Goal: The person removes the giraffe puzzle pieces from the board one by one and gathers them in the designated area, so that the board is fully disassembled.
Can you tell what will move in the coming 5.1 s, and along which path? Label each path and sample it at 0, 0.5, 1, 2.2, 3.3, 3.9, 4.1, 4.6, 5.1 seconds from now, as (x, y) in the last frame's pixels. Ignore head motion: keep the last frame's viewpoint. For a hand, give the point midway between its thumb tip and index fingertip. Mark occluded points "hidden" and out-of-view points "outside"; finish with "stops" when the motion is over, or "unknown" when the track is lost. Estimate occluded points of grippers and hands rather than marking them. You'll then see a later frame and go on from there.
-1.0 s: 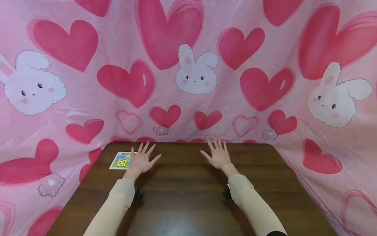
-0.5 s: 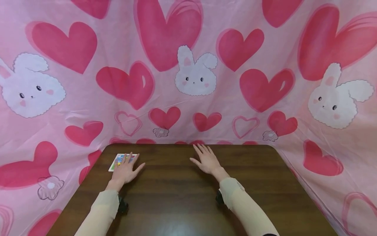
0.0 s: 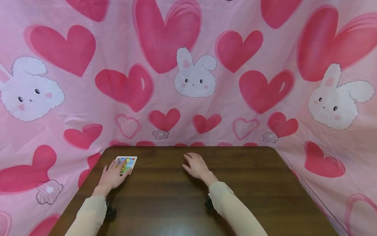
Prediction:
giraffe puzzle board: (123, 165) (123, 165) (125, 166) (151, 171) (163, 173) stops
blue and white puzzle piece: (120, 159) (120, 159) (122, 159) (146, 165) (158, 167) (161, 167) stops
giraffe head puzzle piece: (127, 159) (127, 159) (128, 160) (153, 166) (164, 167) (169, 168) (169, 168) (169, 168) hidden
blue puzzle piece with red sun: (133, 159) (133, 159) (134, 160) (159, 166) (170, 167) (175, 168) hidden hidden hidden
left hand: (126, 168) (121, 169) (122, 170) (150, 177) (160, 180) stops
right hand: (183, 162) (177, 165) (172, 169) (165, 174) (171, 176) (176, 175) (173, 171) (164, 170) (162, 170)

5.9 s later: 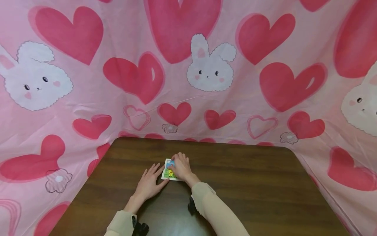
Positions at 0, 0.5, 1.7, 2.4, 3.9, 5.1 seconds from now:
blue and white puzzle piece: (169, 163) (169, 163) (169, 162) (169, 164) (202, 147) (214, 154)
right hand: (169, 166) (169, 165) (168, 165) (168, 163) (203, 148) (217, 153)

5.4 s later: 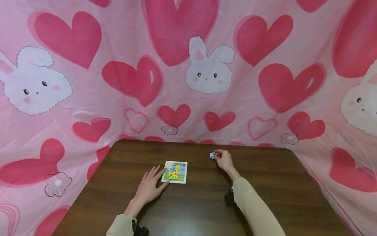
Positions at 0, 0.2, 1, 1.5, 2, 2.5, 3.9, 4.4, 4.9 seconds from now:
right hand: (215, 155) (214, 156) (193, 157) (176, 167) (171, 171) (171, 170) (174, 168) (179, 171) (180, 171)

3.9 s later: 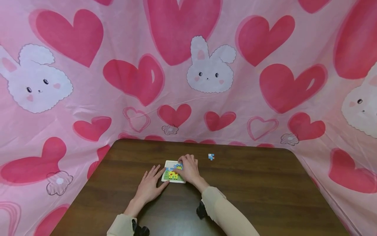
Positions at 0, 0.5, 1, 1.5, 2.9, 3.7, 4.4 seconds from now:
giraffe head puzzle piece: (178, 166) (178, 167) (180, 166) (183, 166) (186, 167) (194, 158) (218, 150)
right hand: (175, 168) (179, 171) (180, 170) (181, 170) (184, 170) (195, 161) (220, 153)

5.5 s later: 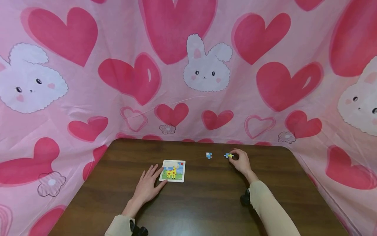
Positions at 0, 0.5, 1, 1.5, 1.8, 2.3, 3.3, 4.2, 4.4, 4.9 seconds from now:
right hand: (231, 157) (231, 156) (211, 157) (179, 166) (178, 169) (177, 169) (177, 167) (179, 166) stops

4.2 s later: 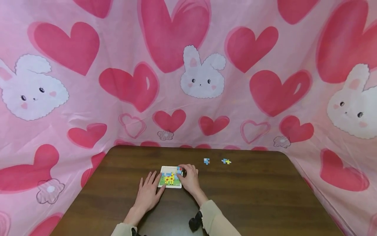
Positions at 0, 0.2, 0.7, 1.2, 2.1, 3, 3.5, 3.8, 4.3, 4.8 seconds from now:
blue puzzle piece with red sun: (179, 170) (179, 170) (179, 169) (179, 169) (182, 166) (217, 153) (241, 155) (245, 161) stops
right hand: (177, 172) (176, 173) (178, 172) (178, 172) (182, 168) (219, 154) (244, 157) (248, 163) (251, 165) (247, 163)

